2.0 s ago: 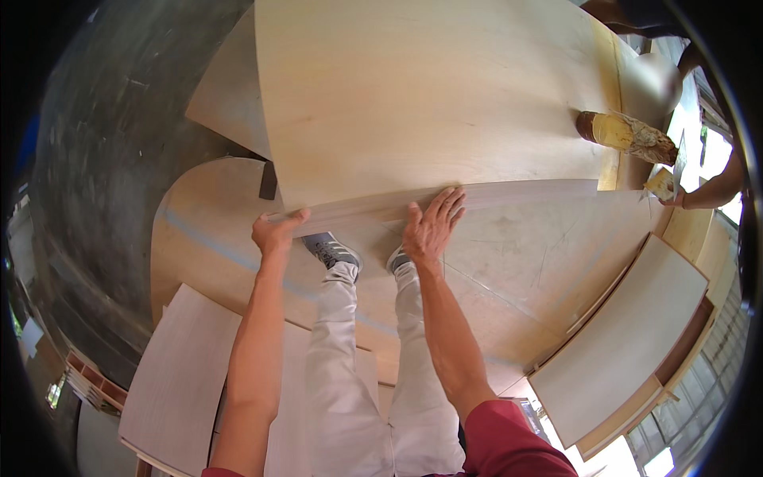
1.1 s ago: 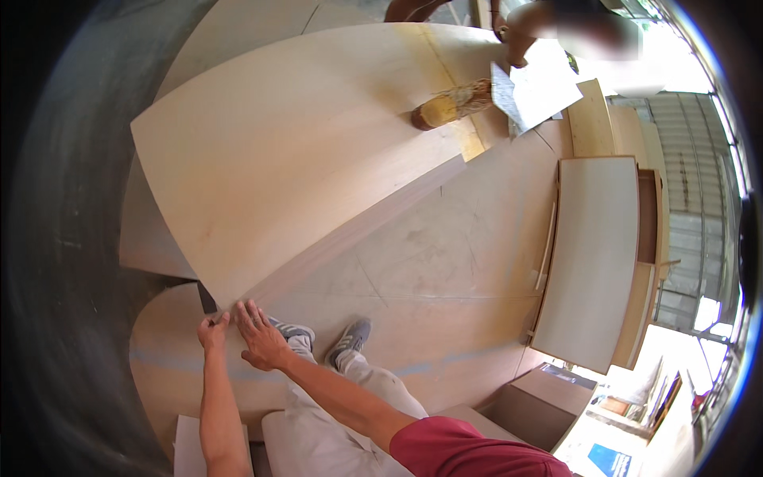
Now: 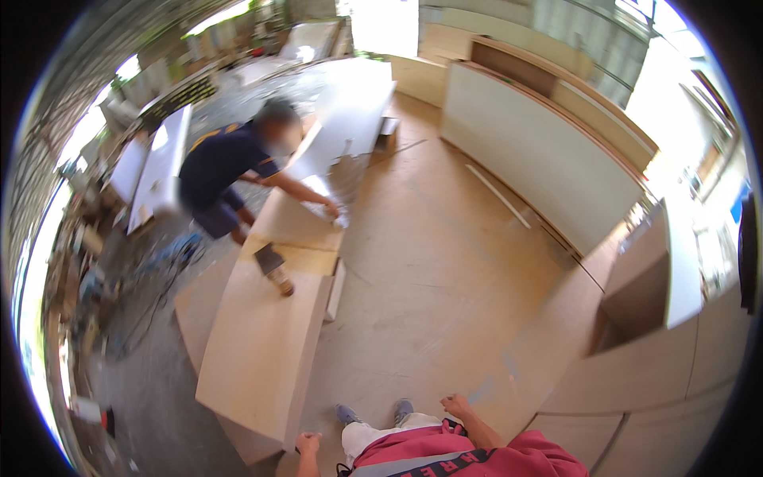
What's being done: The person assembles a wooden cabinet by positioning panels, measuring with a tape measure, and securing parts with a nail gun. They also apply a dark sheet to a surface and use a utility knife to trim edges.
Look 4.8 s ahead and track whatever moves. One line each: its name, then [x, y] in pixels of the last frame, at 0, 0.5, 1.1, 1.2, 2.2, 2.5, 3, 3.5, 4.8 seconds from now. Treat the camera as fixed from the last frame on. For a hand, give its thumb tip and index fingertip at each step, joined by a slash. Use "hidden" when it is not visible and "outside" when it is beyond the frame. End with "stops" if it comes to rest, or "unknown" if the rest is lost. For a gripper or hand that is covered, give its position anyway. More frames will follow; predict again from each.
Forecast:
flat pale wooden stick: hidden hidden hidden hidden hidden outside outside [365, 453] [339, 328]
left hand: [320, 435]/[313, 436] [314, 402]/[310, 402] [345, 355]/[345, 352] [358, 356]/[358, 352] [374, 393]/[372, 389] [418, 403]/[416, 390] [286, 428]/[282, 422] [256, 429]/[255, 425] [313, 335]/[311, 330]
right hand: [443, 400]/[445, 401] [453, 426]/[452, 429] outside outside unknown

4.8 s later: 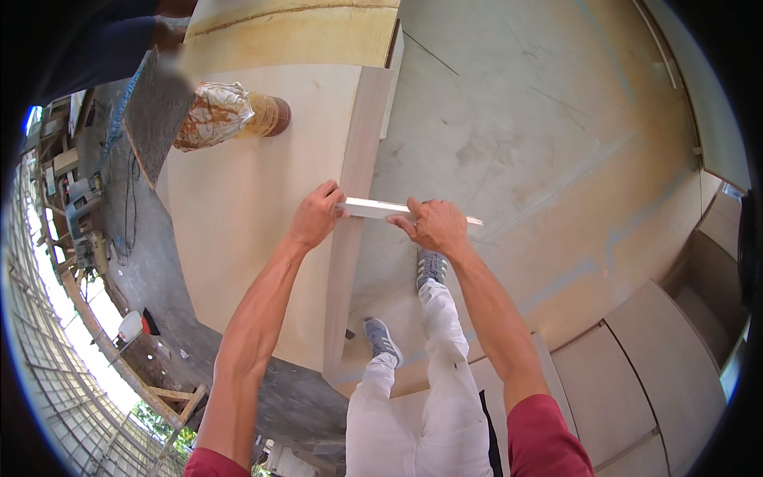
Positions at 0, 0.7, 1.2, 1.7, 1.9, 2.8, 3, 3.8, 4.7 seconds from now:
flat pale wooden stick: [408, 213] [439, 85] [424, 120] [389, 251] [375, 308] [361, 385] [363, 374] [410, 201] [431, 163]
left hand: [345, 212]/[341, 202] [369, 75]/[365, 65] [364, 107]/[362, 94] [339, 226]/[334, 219] [332, 282]/[329, 279] [328, 377]/[325, 376] [329, 363]/[328, 362] [351, 188]/[348, 180] [360, 147]/[353, 139]
right hand: [393, 220]/[418, 216] [419, 94]/[448, 104] [413, 126]/[443, 132] [383, 243]/[410, 240] [370, 299]/[394, 294] [358, 383]/[374, 376] [362, 372]/[379, 366] [401, 204]/[429, 202] [413, 167]/[434, 166]

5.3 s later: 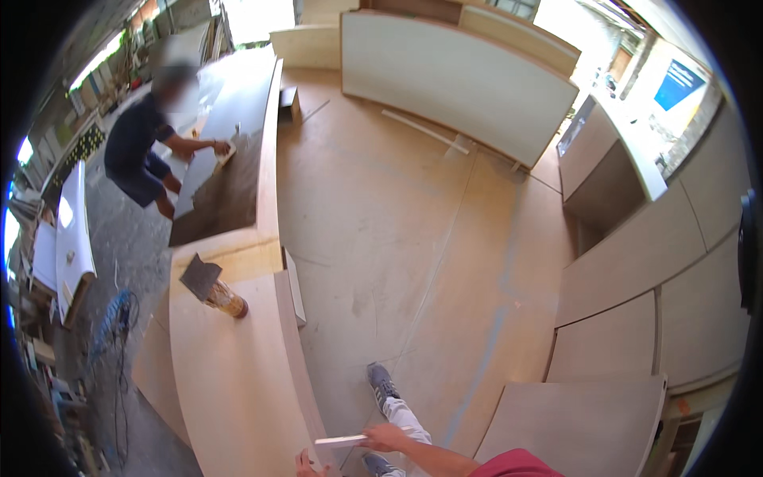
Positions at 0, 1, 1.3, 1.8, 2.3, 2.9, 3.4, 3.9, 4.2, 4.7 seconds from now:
flat pale wooden stick: [361, 440] outside [636, 465] hidden hidden hidden hidden hidden hidden hidden
black tape measure with yellow blade: hidden [657, 419] [657, 419] [657, 419] [657, 419] [657, 419] [657, 419] [657, 419] [657, 419] [608, 359]
left hand: [331, 464]/[310, 446] [382, 474]/[374, 467] outside/[409, 475] outside outside outside outside outside [369, 469]/[364, 467] [320, 387]/[312, 383]
right hand: [363, 438]/[372, 431] outside [631, 463]/[633, 463] [634, 409]/[643, 402] [631, 416]/[645, 407] [618, 453]/[635, 450] [649, 428]/[655, 423] [637, 441]/[637, 434] [646, 432]/[660, 425] [657, 405]/[662, 411]

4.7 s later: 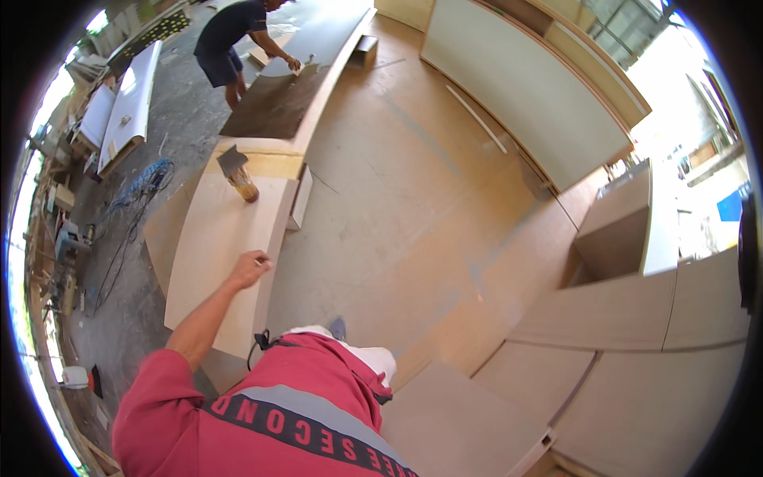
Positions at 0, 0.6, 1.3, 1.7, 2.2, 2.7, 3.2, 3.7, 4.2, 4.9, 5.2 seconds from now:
black tape measure with yellow blade: [508, 385] [460, 237] [387, 151] [414, 188] [444, 194] [467, 184] [466, 186] [456, 189] [465, 191] [463, 191] [458, 191]
left hand: [269, 266]/[266, 261] [459, 206]/[456, 210] [325, 121]/[324, 122] [257, 124]/[258, 125] [215, 142]/[213, 144] [215, 145]/[213, 146] [213, 144]/[211, 146] [211, 144]/[208, 148] stops
right hand: [534, 468]/outside [463, 216]/[462, 214] [380, 140]/[376, 138] [385, 152]/[382, 153] [393, 148]/[390, 148] [408, 137]/[405, 140] [411, 142]/[408, 143] stops

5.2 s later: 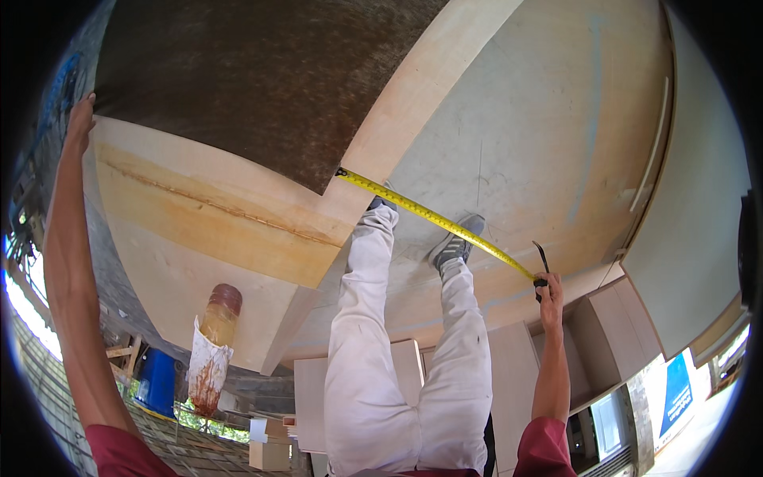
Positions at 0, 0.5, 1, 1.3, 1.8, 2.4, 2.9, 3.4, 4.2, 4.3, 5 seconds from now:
black tape measure with yellow blade: [540, 285] [538, 286] [539, 287] [541, 292] [543, 292] [542, 292] [543, 291] [538, 327] [544, 298] [524, 301] [401, 371]
left hand: [91, 94]/[92, 91] [87, 98]/[90, 94] [84, 101]/[86, 97] [88, 98]/[91, 93] [88, 98]/[91, 94] [88, 99]/[89, 95] [89, 98]/[91, 94] [82, 128]/[63, 143] [358, 383]/[357, 379] [358, 387]/[361, 383] [403, 391]/[405, 387]
right hand: [542, 288]/[538, 278] [539, 291]/[537, 280] [539, 292]/[537, 282] [541, 296]/[540, 286] [542, 297]/[541, 286] [541, 297]/[540, 286] [542, 297]/[542, 285] [540, 327]/[537, 320] [538, 301]/[541, 294] [520, 304]/[527, 298] [387, 375]/[404, 364]

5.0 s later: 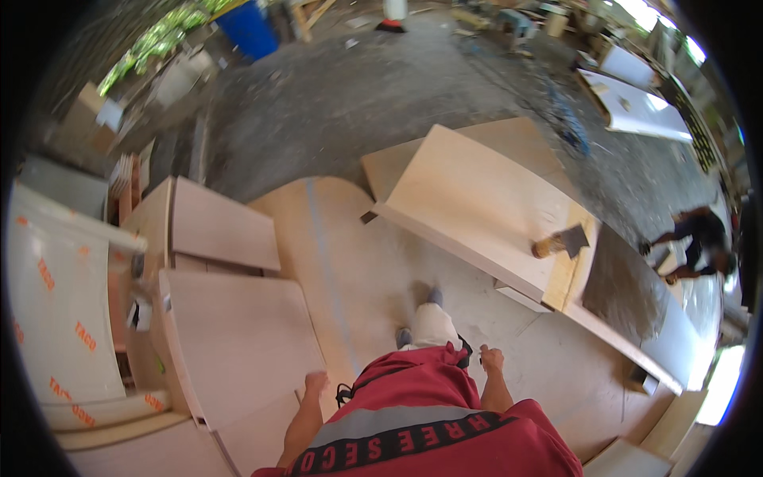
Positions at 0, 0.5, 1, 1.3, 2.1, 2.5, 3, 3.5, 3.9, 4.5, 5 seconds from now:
black tape measure with yellow blade: [483, 357] [437, 260] [387, 167] [386, 143] [383, 90] [382, 64] [413, 36] [442, 41] [508, 53] [589, 83] [607, 114]
left hand: [324, 371]/[326, 373] [299, 314]/[299, 317] [303, 335]/[301, 336] [259, 286]/[258, 289] [295, 104]/[296, 108] [360, 51]/[365, 60] [422, 31]/[424, 38] [450, 39]/[447, 45] [454, 57]/[447, 58] [592, 86]/[586, 84] [614, 121]/[606, 116]
right hand: [483, 346]/[486, 358] [449, 267]/[460, 274] [377, 165]/[389, 170] [374, 201]/[388, 210] [374, 159]/[383, 171] [373, 61]/[384, 63] [427, 41]/[440, 45] [466, 109]/[464, 117] [533, 100]/[530, 106] [555, 133]/[552, 134] [592, 172]/[588, 172]

